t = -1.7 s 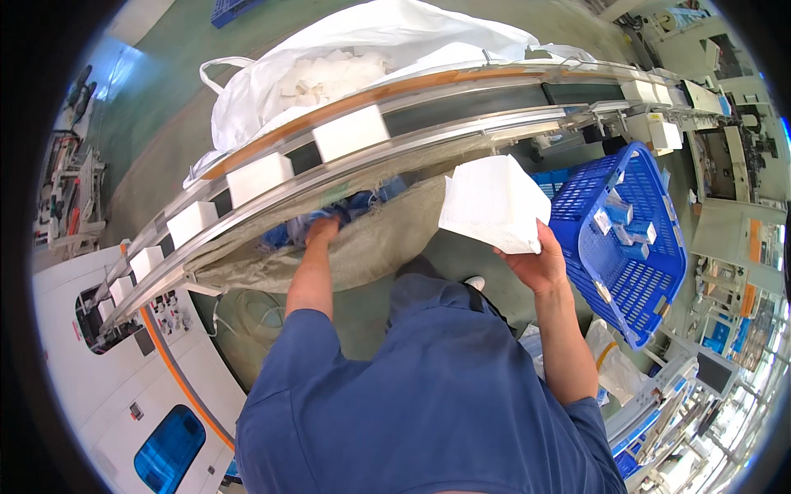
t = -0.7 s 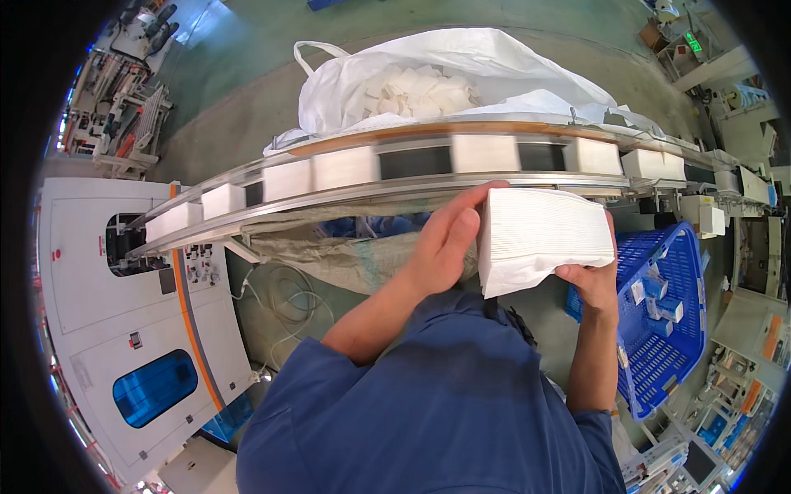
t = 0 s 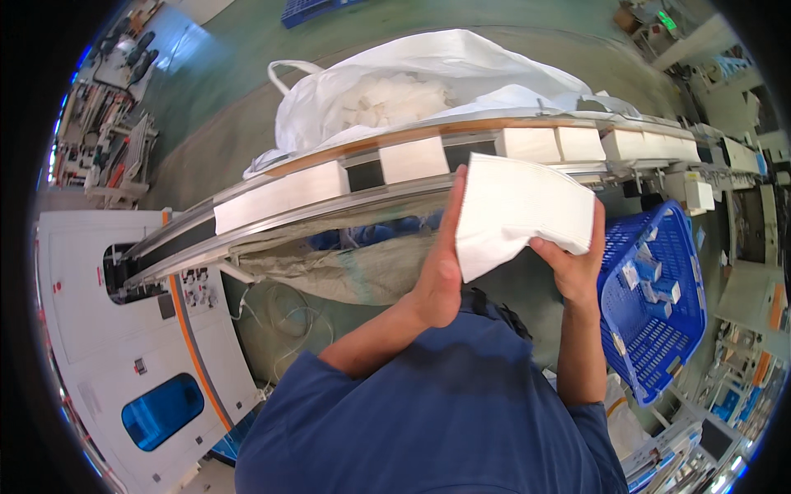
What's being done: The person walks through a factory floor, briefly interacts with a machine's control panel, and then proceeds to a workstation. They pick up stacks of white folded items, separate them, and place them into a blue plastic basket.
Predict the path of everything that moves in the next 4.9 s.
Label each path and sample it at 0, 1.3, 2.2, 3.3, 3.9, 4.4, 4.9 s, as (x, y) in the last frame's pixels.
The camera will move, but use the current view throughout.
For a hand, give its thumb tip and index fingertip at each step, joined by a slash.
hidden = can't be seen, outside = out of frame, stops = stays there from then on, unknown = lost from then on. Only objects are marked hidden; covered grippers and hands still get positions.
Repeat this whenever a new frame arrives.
blue and white plastic tissue wrapper: hidden hidden hidden (635, 225) (644, 267) (577, 320) (584, 413)
left hand: (446, 256)/(462, 177) (478, 201)/(522, 200) (490, 205)/(476, 166) (505, 277)/(502, 277) (585, 261)/(579, 251) (585, 276)/(585, 287) (611, 383)/(603, 383)
right hand: (529, 241)/(569, 188) (566, 231)/(540, 221) (540, 241)/(563, 198) (630, 236)/(646, 226) (653, 282)/(650, 275) (593, 339)/(607, 328) (605, 418)/(624, 403)

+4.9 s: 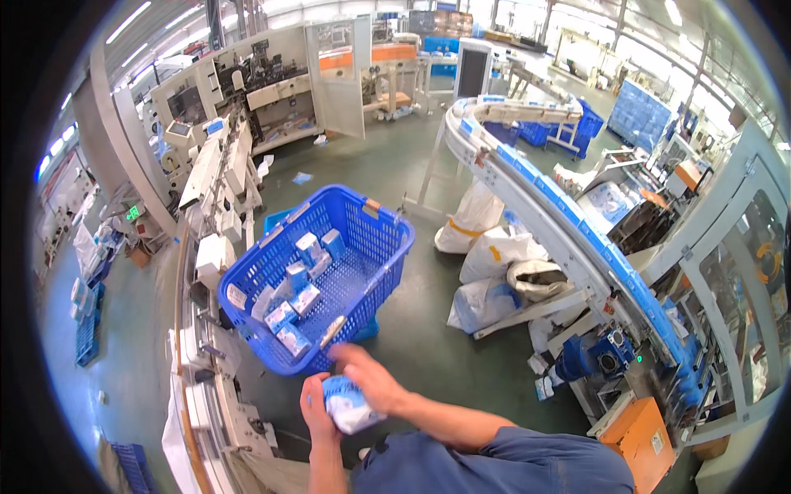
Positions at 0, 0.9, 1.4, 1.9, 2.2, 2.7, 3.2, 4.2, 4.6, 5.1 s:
white folded tissue stack: hidden hidden (328, 430) (343, 444) (358, 450) (299, 419) (308, 444) (276, 470) outside outside
blue and white plastic tissue wrapper: (352, 404) (355, 421) (322, 438) (344, 455) (364, 460) (344, 440) (324, 483) outside hidden hidden
left hand: (310, 389)/(324, 386) (378, 440)/(331, 419) (337, 458)/(305, 431) (318, 471)/(303, 436) (360, 461)/(331, 436) (293, 447)/(284, 430) (291, 463)/(287, 446) outside outside/(270, 475) outside/(265, 464)
right hand: (341, 386)/(329, 358) (377, 422)/(363, 410) (359, 424)/(342, 426) (342, 427)/(340, 424) (343, 429)/(339, 425) (344, 409)/(342, 410) (303, 403)/(291, 404) (283, 466)/(273, 447) outside/(264, 471) outside

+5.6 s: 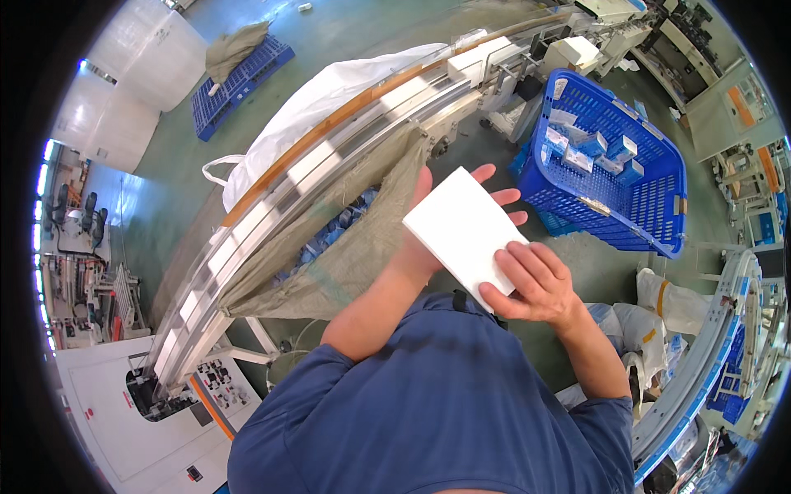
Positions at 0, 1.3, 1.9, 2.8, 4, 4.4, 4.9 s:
white folded tissue stack: (467, 235) (523, 216) (562, 229) (532, 251) (509, 226) (511, 240) (521, 226)
left hand: (426, 168)/(495, 168) (551, 259)/(540, 153) (526, 230)/(516, 180) (478, 191)/(533, 214) (499, 220)/(497, 199) (506, 235)/(503, 202) (486, 205)/(492, 190)
right hand: (496, 278)/(484, 284) (528, 223)/(535, 204) (588, 248)/(593, 238) (578, 259)/(564, 238) (586, 255)/(567, 248) (561, 250)/(548, 222) (558, 241)/(570, 209)

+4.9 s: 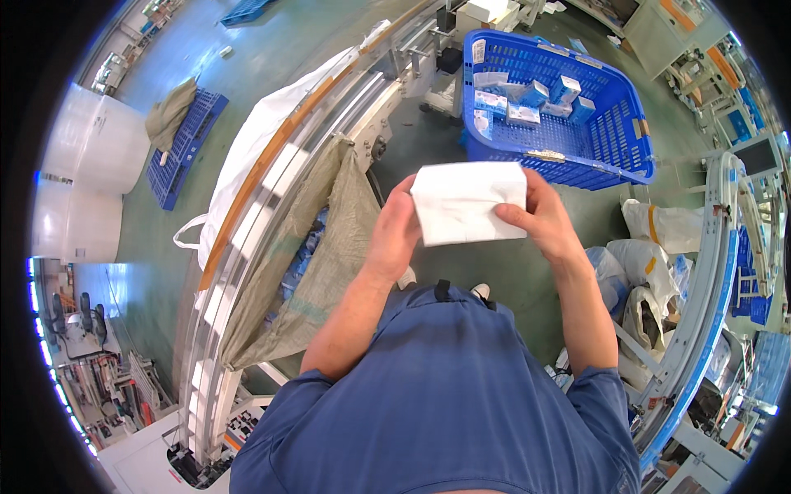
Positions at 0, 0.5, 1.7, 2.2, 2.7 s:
white folded tissue stack: (470, 203) (455, 242) (370, 253) (231, 287) (260, 247)
left hand: (411, 198)/(420, 179) (401, 205)/(441, 188) (317, 269)/(323, 257) (203, 297)/(214, 292) (212, 286)/(214, 296)
right hand: (495, 212)/(504, 173) (501, 264)/(486, 267) (356, 255)/(356, 227) (369, 251)/(371, 242) (491, 117)/(485, 117)

